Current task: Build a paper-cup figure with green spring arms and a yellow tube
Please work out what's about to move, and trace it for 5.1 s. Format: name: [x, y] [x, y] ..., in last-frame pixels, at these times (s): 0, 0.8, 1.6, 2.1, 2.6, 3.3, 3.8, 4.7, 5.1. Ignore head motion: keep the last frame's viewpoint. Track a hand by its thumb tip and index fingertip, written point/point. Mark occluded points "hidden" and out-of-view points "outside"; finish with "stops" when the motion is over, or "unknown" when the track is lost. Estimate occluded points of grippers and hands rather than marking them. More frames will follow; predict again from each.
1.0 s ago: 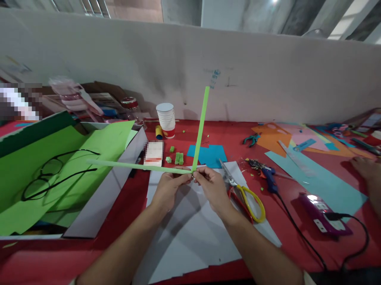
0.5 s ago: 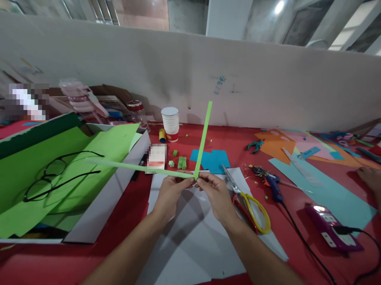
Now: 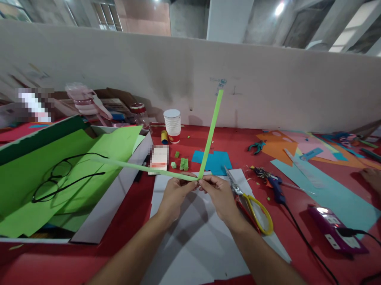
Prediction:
joined green paper strips: [200, 177] [201, 177] [209, 166] [218, 160] [217, 149] [212, 161] [206, 152] [200, 183] [200, 182]
left hand: [201, 181]/[199, 179] [196, 186]/[204, 185] [197, 179]/[202, 185] [196, 183]/[204, 176] [192, 177]/[195, 170] [197, 182]/[202, 179] [199, 178]/[200, 170] [202, 180]/[199, 183] [201, 180]/[198, 182]
right hand: [199, 181]/[198, 181] [199, 182]/[198, 185] [193, 187]/[191, 188] [188, 193]/[183, 194] [198, 179]/[199, 189] [205, 175]/[205, 182] [186, 192]/[187, 201] [199, 180]/[200, 184] [200, 179]/[201, 184]

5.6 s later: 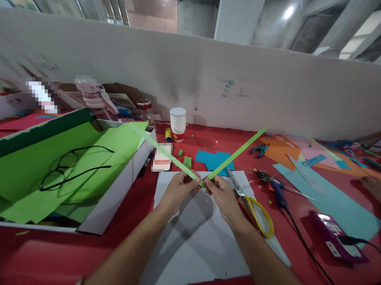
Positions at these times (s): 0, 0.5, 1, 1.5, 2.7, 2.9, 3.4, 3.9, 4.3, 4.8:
left hand: [204, 180]/[200, 180] [205, 186]/[201, 182] [203, 183]/[208, 188] [204, 183]/[207, 185] [205, 182]/[201, 180] [205, 182]/[201, 180] [202, 180]/[199, 180] [200, 180]/[196, 177] [201, 179]/[195, 176] [206, 184]/[200, 180]
right hand: [205, 178]/[205, 184] [203, 179]/[204, 186] [205, 176]/[206, 186] [206, 177]/[206, 185] [204, 180]/[202, 180] [204, 180]/[202, 180] [205, 183]/[201, 179] [206, 180]/[204, 177] [242, 166]/[241, 166] [207, 177]/[205, 181]

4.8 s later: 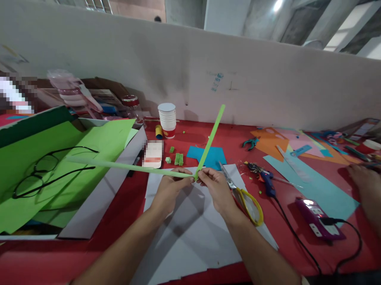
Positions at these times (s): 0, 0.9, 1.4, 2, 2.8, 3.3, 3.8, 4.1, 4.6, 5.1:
joined green paper strips: [196, 174] [197, 176] [195, 171] [210, 153] [204, 162] [206, 164] [202, 159] [199, 163] stops
black-framed glasses: [45, 172] [45, 172] [45, 172] [45, 172] [45, 172] [45, 172] [45, 172] [45, 172] [45, 172] [43, 162]
scissors with red and yellow handles: [244, 199] [244, 199] [244, 199] [244, 199] [244, 199] [234, 194] [229, 194] [223, 195] stops
left hand: [196, 179]/[191, 176] [196, 181]/[192, 178] [194, 176]/[190, 175] [200, 189]/[198, 197] [199, 186]/[202, 173] [206, 201]/[210, 187] [209, 200]/[218, 186] [190, 202]/[201, 198] [16, 215]/[32, 204] [30, 177]/[47, 179]
right hand: [197, 172]/[196, 176] [203, 169]/[205, 177] [202, 168]/[201, 177] [200, 169]/[197, 175] [201, 178]/[202, 169] [239, 207]/[233, 192] unknown

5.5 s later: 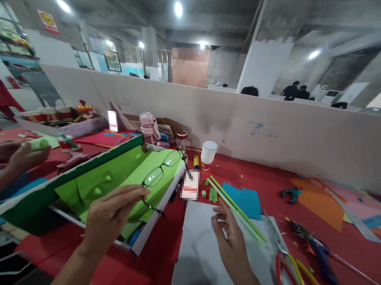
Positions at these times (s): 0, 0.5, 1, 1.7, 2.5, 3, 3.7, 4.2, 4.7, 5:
black-framed glasses: [162, 172] [199, 226] [195, 232] [195, 232] [195, 232] [195, 232] [195, 230] [199, 223] [192, 208] [193, 205]
red paper cup with white lid: [210, 146] [210, 146] [210, 146] [212, 147] [235, 143] [242, 179] stops
stack of paper cups: [207, 158] [207, 158] [207, 158] [210, 157] [208, 156] [208, 159] [208, 158] [208, 157] [222, 155] [223, 154]
left hand: [141, 195]/[150, 194] [188, 232]/[197, 235] [176, 231]/[187, 220] [215, 163]/[205, 144] [213, 161]/[205, 148] [200, 161]/[197, 149] [189, 239]/[187, 246] [190, 235]/[190, 244] [192, 216]/[188, 225] [197, 209]/[191, 219]
right hand: [215, 219]/[217, 202] [216, 233]/[208, 216] [219, 166]/[215, 161] [206, 149]/[212, 141] [234, 138]/[238, 134] [239, 175]/[244, 167] [213, 155]/[210, 154] [211, 154]/[210, 151] [225, 150]/[225, 149] [226, 149]/[225, 148]

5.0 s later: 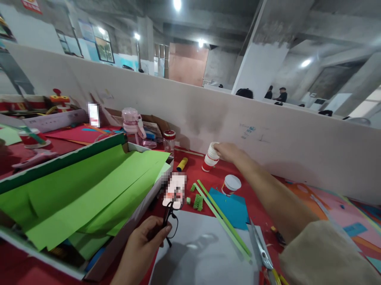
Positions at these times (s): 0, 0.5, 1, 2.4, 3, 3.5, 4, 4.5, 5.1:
black-framed glasses: [170, 219] [174, 218] hidden [190, 143] stops
red paper cup with white lid: [231, 186] [231, 186] [231, 186] [231, 186] [231, 186] [231, 186] [229, 187] [220, 193] [223, 189]
stack of paper cups: [211, 158] [213, 161] [213, 160] [213, 160] [213, 160] [211, 162] [214, 164] stops
single open red paper cup: hidden [215, 150] [222, 132] [188, 152] [185, 150] [185, 153] stops
right hand: [215, 153]/[214, 151] [216, 154]/[216, 149] [221, 140]/[216, 142] [185, 151]/[187, 148] [181, 150]/[184, 146] [216, 158]/[212, 159] [227, 192]/[230, 186] [229, 187]/[232, 181] [211, 202]/[224, 171]

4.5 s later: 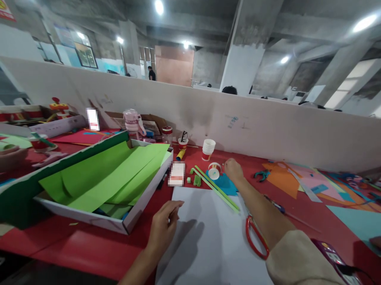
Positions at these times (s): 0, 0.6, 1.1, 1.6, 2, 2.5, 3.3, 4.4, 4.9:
red paper cup with white lid: [214, 171] [215, 163] [200, 187] [200, 186] [196, 189] [194, 187] [198, 197] [80, 181] [80, 181]
large green paper sheets: [116, 176] [116, 176] [116, 176] [116, 176] [116, 176] [116, 176] [116, 176] [135, 172] [138, 171]
left hand: [177, 210]/[183, 206] [181, 207]/[182, 200] [205, 199]/[200, 178] [203, 196]/[195, 174] [206, 199]/[199, 180] [197, 186]/[196, 181] [195, 209]/[206, 186] [150, 170]/[155, 166] [145, 165]/[147, 161]
right hand: [221, 166]/[223, 162] [207, 175]/[215, 152] [201, 200]/[206, 178] [210, 196]/[208, 178] [203, 198]/[197, 198] [207, 192]/[207, 187] [200, 209]/[203, 186] [193, 209]/[190, 203] [195, 210]/[189, 207]

